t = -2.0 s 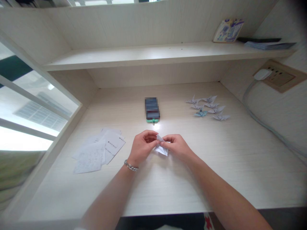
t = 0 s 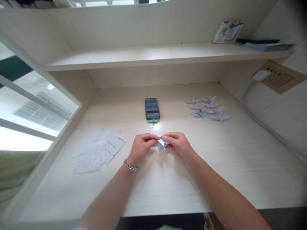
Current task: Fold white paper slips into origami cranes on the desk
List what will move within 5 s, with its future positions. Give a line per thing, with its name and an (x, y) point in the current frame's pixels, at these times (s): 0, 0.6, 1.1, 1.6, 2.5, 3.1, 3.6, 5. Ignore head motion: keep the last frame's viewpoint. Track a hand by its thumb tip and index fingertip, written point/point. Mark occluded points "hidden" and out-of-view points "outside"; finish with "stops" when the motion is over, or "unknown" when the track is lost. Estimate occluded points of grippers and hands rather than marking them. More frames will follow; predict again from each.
folded white paper slip: (161, 144) (160, 142) (161, 138) (162, 137) (165, 141) (164, 143) (171, 136) (167, 137)
left hand: (157, 141)/(160, 139) (161, 140)/(158, 134) (165, 142)/(162, 143) (165, 146)/(163, 143) (164, 142)/(162, 147) (162, 140)/(162, 144) (160, 143)/(161, 146) (160, 138)/(160, 143)
right hand: (164, 138)/(161, 138) (162, 140)/(162, 137) (163, 138)/(165, 137) (164, 136)/(170, 136) (165, 135)/(167, 132) (163, 138)/(165, 134) (172, 130)/(175, 128) (165, 137)/(167, 132)

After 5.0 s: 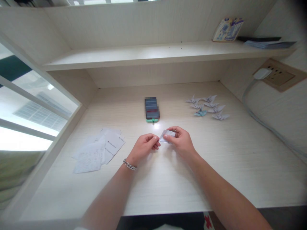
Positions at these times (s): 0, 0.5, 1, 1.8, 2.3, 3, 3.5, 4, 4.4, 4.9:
folded white paper slip: (166, 136) (164, 136) (162, 138) (159, 135) stops
left hand: (159, 137)/(160, 143) (159, 140)/(159, 144) (158, 138)/(158, 140) (158, 137)/(155, 132) (158, 137)/(155, 132) (159, 138)/(156, 132) (158, 138)/(157, 132) stops
right hand: (165, 136)/(167, 131) (162, 141)/(164, 135) (164, 137)/(162, 136) (161, 139)/(158, 134) (160, 142)/(157, 134) (163, 138)/(158, 134) (163, 140)/(158, 135) (162, 141)/(158, 137) (163, 139)/(159, 137) (163, 137)/(159, 135)

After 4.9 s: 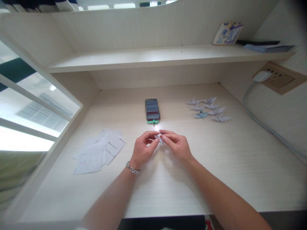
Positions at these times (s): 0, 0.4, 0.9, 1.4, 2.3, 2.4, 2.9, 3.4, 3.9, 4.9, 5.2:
folded white paper slip: (159, 138) (159, 137) (158, 137) (159, 135) (158, 136) (157, 138) (156, 147) (156, 146) (157, 145) (158, 145) (159, 143)
left hand: (159, 140)/(159, 134) (159, 140)/(159, 133) (159, 141)/(159, 133) (158, 139)/(159, 132) (157, 138)/(155, 128) (159, 141)/(156, 127) (162, 147)/(162, 141) (161, 144)/(162, 140) (161, 144)/(161, 140) (157, 144)/(162, 141) (159, 137)/(164, 141)
right hand: (163, 139)/(159, 136) (161, 144)/(159, 138) (162, 141)/(160, 137) (163, 140)/(160, 137) (166, 136)/(165, 132) (165, 138)/(163, 134) (163, 142)/(160, 140) (163, 141)/(161, 141) (163, 141)/(162, 140) (164, 142)/(162, 142) (164, 141)/(164, 143)

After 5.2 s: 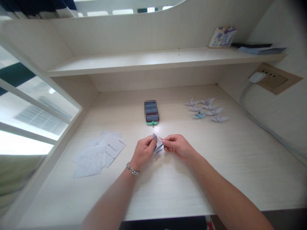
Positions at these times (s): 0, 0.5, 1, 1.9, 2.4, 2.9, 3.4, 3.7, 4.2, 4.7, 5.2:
left hand: (158, 139)/(163, 142) (160, 143)/(161, 140) (158, 142)/(159, 138) (160, 141)/(160, 139) (160, 143)/(162, 139) (161, 145)/(161, 136) (163, 144)/(162, 136) (162, 142)/(162, 138) (163, 145)/(162, 137) (163, 144)/(164, 144) (163, 147)/(164, 150)
right hand: (163, 143)/(163, 144) (162, 140)/(162, 141) (161, 141)/(158, 142) (163, 140)/(159, 140) (160, 144)/(157, 142) (161, 141)/(159, 142) (162, 140)/(160, 140) (162, 141)/(159, 141) (162, 140)/(160, 141) (161, 143)/(158, 141) (160, 144)/(157, 142)

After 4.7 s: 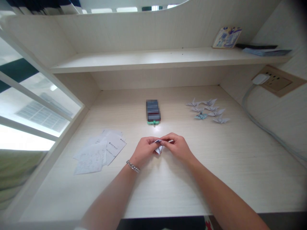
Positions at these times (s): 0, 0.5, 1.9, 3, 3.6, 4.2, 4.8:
folded white paper slip: (159, 147) (160, 149) (159, 143) (157, 142) (156, 141) (153, 139) (156, 140)
left hand: (164, 143)/(165, 143) (164, 147)/(165, 149) (162, 139)/(163, 138) (156, 143)/(159, 135) (158, 141)/(157, 135) (154, 140)/(154, 133) (158, 141)/(158, 135)
right hand: (163, 142)/(160, 140) (162, 143)/(158, 141) (164, 139)/(162, 138) (160, 142)/(161, 146) (159, 143)/(159, 147) (157, 148)/(158, 151) (163, 140)/(161, 136)

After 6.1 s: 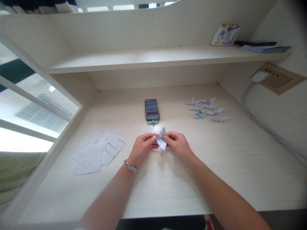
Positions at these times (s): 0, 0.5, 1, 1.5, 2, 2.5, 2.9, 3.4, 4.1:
folded white paper slip: (162, 139) (164, 142) (161, 139) (160, 139) (162, 143) (164, 149) (164, 149) (161, 142) (160, 143)
left hand: (157, 137)/(160, 136) (161, 140)/(162, 140) (160, 137)/(159, 139) (160, 138)/(158, 139) (162, 140)/(161, 142) (166, 145)/(164, 147) (165, 144)/(164, 147) (161, 140)/(160, 142) (161, 141)/(160, 143)

